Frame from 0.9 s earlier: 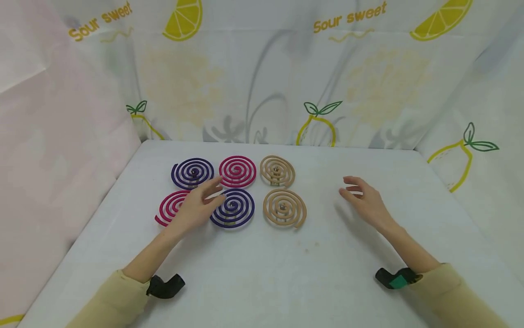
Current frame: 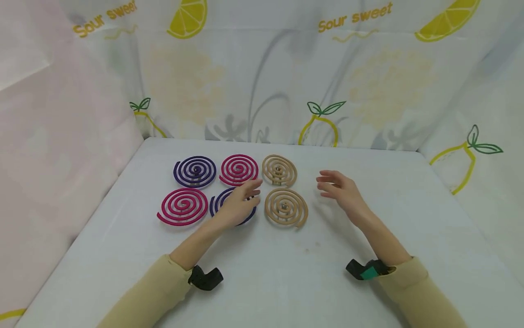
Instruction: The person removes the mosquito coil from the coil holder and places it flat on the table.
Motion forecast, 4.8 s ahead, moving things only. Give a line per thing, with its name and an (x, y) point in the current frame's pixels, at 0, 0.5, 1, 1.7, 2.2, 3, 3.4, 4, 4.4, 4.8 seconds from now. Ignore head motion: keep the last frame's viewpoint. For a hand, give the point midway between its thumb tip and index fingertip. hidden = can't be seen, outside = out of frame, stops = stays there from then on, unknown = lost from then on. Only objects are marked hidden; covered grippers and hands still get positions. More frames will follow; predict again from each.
beige mosquito coil: (286, 208) (286, 208) (286, 208) (286, 206) (286, 205) (296, 194) (303, 178) (308, 162) (310, 159) (314, 154)
left hand: (256, 189) (263, 195) (265, 200) (267, 200) (267, 200) (273, 190) (279, 176) (286, 160) (288, 157) (291, 153)
right hand: (315, 180) (307, 187) (300, 196) (297, 199) (298, 198) (311, 186) (319, 174) (324, 159) (326, 156) (331, 152)

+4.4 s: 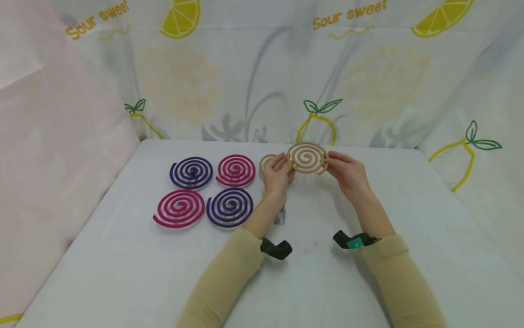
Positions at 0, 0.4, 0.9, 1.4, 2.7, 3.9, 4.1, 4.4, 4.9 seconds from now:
left hand: (285, 157) (288, 153) (291, 155) (295, 156) (303, 163) (303, 153) (291, 149) (267, 148) (253, 151)
right hand: (323, 155) (328, 150) (330, 151) (331, 153) (330, 160) (329, 154) (326, 149) (321, 147) (308, 151)

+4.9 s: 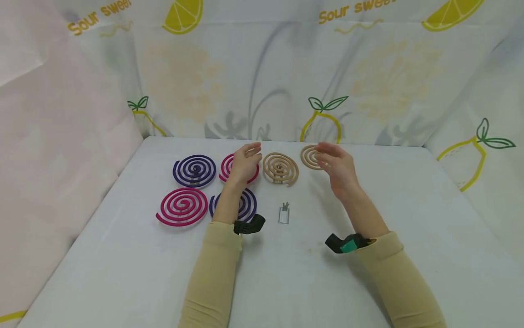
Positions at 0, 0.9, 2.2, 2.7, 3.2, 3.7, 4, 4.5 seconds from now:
beige mosquito coil: (280, 168) (281, 169) (280, 168) (281, 166) (282, 164) (286, 162) stops
left hand: (257, 149) (258, 154) (258, 158) (258, 156) (261, 155) (264, 155) stops
right hand: (313, 150) (298, 165) (295, 169) (296, 167) (299, 164) (300, 163) stops

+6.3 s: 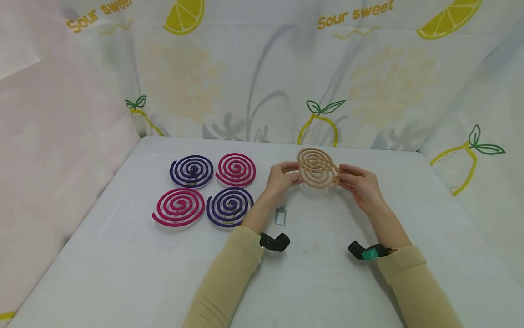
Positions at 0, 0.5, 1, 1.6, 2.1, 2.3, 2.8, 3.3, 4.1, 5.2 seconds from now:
beige mosquito coil: (318, 172) (320, 181) (320, 185) (321, 188) (322, 188) (322, 188) (322, 187) (319, 184) stops
left hand: (296, 169) (298, 174) (299, 176) (300, 178) (300, 179) (300, 178) (300, 177) (300, 176) (299, 174) (274, 179)
right hand: (335, 170) (337, 175) (339, 177) (341, 179) (341, 178) (341, 177) (339, 175) (337, 175) (338, 172) (312, 172)

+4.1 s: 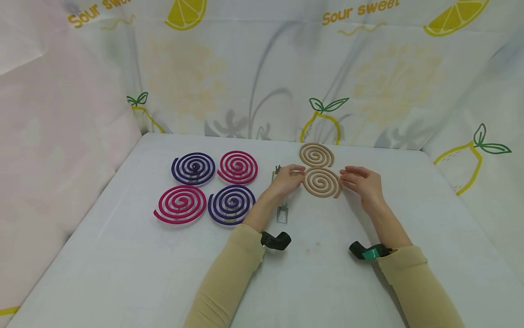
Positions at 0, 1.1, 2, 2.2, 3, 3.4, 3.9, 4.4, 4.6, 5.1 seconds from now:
left hand: (301, 172) (277, 177) (223, 178) (218, 178) (217, 188) (219, 191) stops
right hand: (341, 171) (314, 170) (268, 175) (261, 179) (248, 202) stops

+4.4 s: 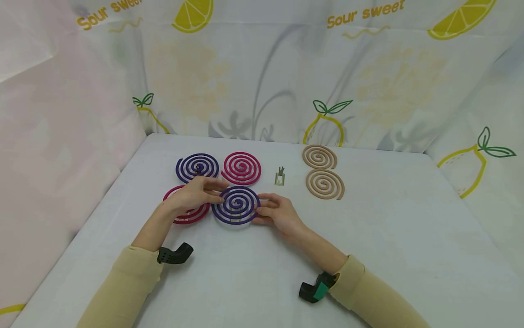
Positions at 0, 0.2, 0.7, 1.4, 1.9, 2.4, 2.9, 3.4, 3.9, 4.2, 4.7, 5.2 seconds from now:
purple mosquito coil: (237, 204) (237, 204) (237, 203) (238, 201) (241, 198) (246, 191) (254, 185) (279, 189) (301, 190) (311, 192) (324, 188) (328, 190)
left hand: (220, 193) (220, 194) (219, 193) (220, 191) (222, 187) (225, 182) (229, 177) (254, 180) (278, 183) (287, 183) (300, 180) (304, 182)
right hand: (252, 204) (252, 203) (252, 203) (254, 199) (256, 195) (263, 189) (272, 181) (297, 186) (318, 188) (329, 188) (342, 185) (345, 187)

